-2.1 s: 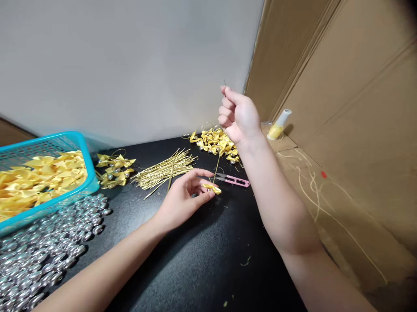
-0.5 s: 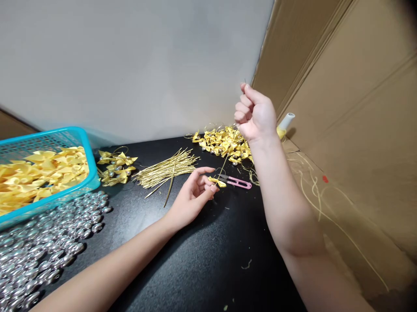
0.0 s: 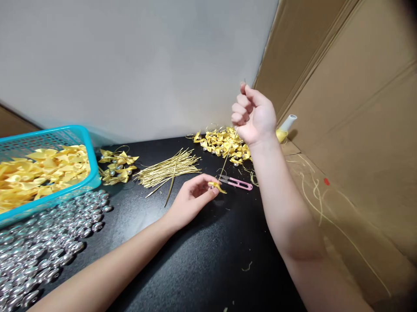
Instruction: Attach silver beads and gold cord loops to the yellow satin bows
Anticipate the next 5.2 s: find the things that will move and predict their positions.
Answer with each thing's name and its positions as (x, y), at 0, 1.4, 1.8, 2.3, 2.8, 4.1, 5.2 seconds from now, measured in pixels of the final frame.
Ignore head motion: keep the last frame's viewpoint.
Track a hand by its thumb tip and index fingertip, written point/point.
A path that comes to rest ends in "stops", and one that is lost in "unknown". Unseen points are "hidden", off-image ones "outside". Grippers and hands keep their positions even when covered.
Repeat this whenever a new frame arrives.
yellow satin bow with silver bead: (217, 186) (222, 196) (221, 199) (221, 203) (201, 213) (187, 236) (196, 255)
threaded sewing needle: (244, 82) (227, 91) (229, 100) (225, 108) (211, 106) (198, 150) hidden
left hand: (221, 189)/(220, 187) (219, 197)/(230, 195) (223, 203)/(230, 198) (226, 210)/(229, 205) (208, 217)/(205, 203) (196, 264)/(194, 238) (166, 196)/(164, 202)
right hand: (240, 82)/(238, 90) (227, 92)/(228, 97) (229, 103)/(231, 104) (225, 111)/(226, 112) (211, 115)/(211, 111) (199, 149)/(201, 150) (189, 176)/(188, 177)

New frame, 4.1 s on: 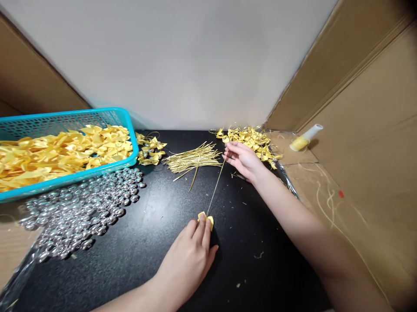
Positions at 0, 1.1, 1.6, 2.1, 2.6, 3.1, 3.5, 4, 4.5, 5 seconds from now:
yellow satin bow with silver bead: (206, 219) (215, 236) stops
gold cord piece: (194, 179) (193, 172) (191, 172) (160, 175) (183, 181) (191, 192) (193, 179) (194, 177) (193, 181) (188, 198)
left hand: (212, 244)/(211, 222) (189, 182)/(187, 187) (181, 177)/(176, 180) (156, 180)/(152, 187) (177, 190)/(179, 182) (166, 204)/(169, 212) (175, 199)/(176, 201) (185, 186)/(180, 199) (189, 182)/(190, 181) (182, 191)/(189, 181)
right hand: (225, 145)/(227, 146) (210, 168)/(210, 168) (208, 167)/(207, 167) (204, 165)/(205, 157) (192, 183)/(189, 173) (212, 180)/(214, 184) (210, 179)/(209, 184) (211, 182)/(209, 189) (201, 181)/(212, 178) (199, 190)/(208, 185)

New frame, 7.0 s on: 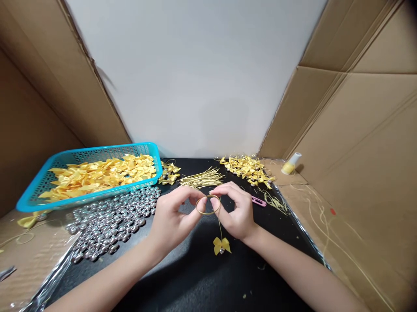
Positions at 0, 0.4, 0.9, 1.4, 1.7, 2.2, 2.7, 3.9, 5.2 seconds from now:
yellow satin bow with silver bead: (222, 245) (222, 245) (222, 245) (222, 245) (224, 245) (225, 236) (225, 236) (226, 233) (221, 226)
gold cord piece: (208, 212) (210, 211) (214, 213) (224, 243) (225, 257) (227, 252) (228, 250) (226, 244) (219, 234)
left hand: (205, 199)/(204, 205) (209, 202)/(207, 206) (211, 206)/(211, 207) (218, 244)/(218, 240) (219, 244)/(217, 248) (225, 237)/(225, 234) (227, 235)/(222, 241) (228, 238)/(221, 242) (222, 226)/(220, 232)
right hand: (214, 199)/(210, 198) (212, 196)/(211, 202) (219, 202)/(217, 209) (231, 240)/(230, 246) (229, 243)/(230, 251) (230, 239)/(230, 246) (229, 237)/(230, 243) (230, 236)/(235, 247) (225, 246)/(231, 251)

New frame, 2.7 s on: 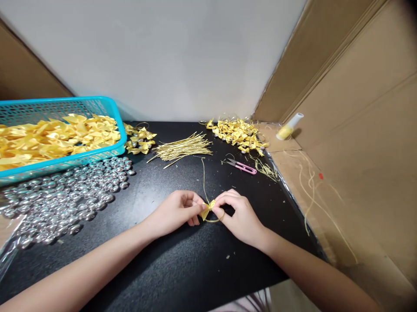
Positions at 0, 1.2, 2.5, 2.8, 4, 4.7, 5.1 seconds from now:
yellow satin bow with silver bead: (208, 209) (209, 206) (202, 200) (203, 200) (200, 197) (196, 190) (198, 191)
gold cord piece: (212, 220) (210, 215) (202, 206) (204, 205) (200, 204) (205, 203) (200, 196)
left hand: (210, 206)/(206, 212) (211, 209)/(205, 213) (206, 198)/(203, 203) (206, 199)/(204, 204) (206, 198)/(202, 202) (199, 190)/(198, 193) (202, 190)/(199, 194)
right hand: (214, 207)/(214, 213) (214, 207)/(219, 217) (207, 218)/(215, 222) (210, 210)/(208, 204) (209, 211)/(202, 199) (210, 226)/(211, 232) (204, 219)/(204, 201)

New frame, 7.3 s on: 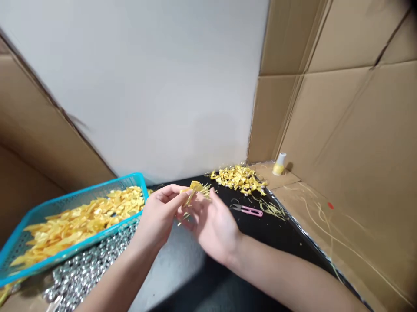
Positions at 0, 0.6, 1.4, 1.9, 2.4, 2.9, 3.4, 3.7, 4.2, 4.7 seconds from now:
yellow satin bow with silver bead: (194, 188) (183, 146) (182, 155) (189, 163) (191, 163) (190, 166) stops
gold cord piece: (187, 206) (162, 157) (164, 163) (162, 173) (165, 174) (161, 173) (157, 173) (155, 177) (155, 174) (157, 173)
threaded sewing needle: hidden hidden (203, 174) (204, 165) stops
left hand: (196, 192)/(190, 197) (181, 152)/(176, 157) (181, 159)/(177, 163) (187, 166)/(182, 172) (188, 166)/(182, 171) (188, 169)/(183, 174) (189, 171)/(184, 176) (190, 171)/(188, 171) (187, 170)/(182, 175) (189, 171)/(183, 177)
right hand: (210, 188)/(188, 196) (262, 125)/(260, 152) (212, 158)/(206, 182) (207, 165)/(203, 180) (208, 163)/(206, 181) (207, 167)/(208, 185) (207, 169)/(209, 186) (206, 169)/(207, 186) (205, 165)/(203, 181) (206, 167)/(206, 183)

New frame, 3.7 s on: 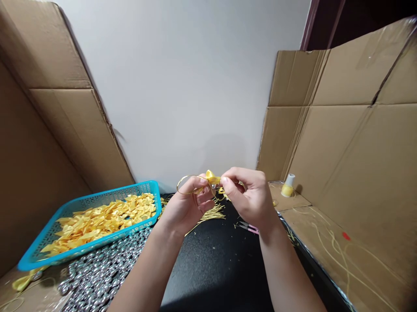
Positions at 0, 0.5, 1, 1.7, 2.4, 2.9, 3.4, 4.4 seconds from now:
yellow satin bow with silver bead: (211, 179) (210, 176) (210, 178) (220, 182) (221, 182) (223, 185) (225, 187) (219, 183)
gold cord piece: (181, 183) (183, 181) (184, 180) (191, 190) (191, 187) (192, 187) (199, 197) (192, 188)
threaded sewing needle: (219, 179) (219, 177) (219, 178) (227, 181) (229, 182) (232, 184) (232, 188) (227, 180)
left hand: (209, 181)/(207, 181) (208, 180)/(202, 184) (209, 181)/(203, 186) (219, 185)/(213, 194) (218, 186)/(210, 192) (219, 186)/(213, 194) (223, 190)/(214, 195) (216, 185)/(208, 189)
right hand: (223, 181)/(223, 195) (222, 177)/(219, 190) (222, 179)/(221, 193) (230, 183)/(231, 197) (232, 183)/(235, 197) (236, 186)/(240, 202) (237, 189)/(234, 201) (238, 179)/(232, 185)

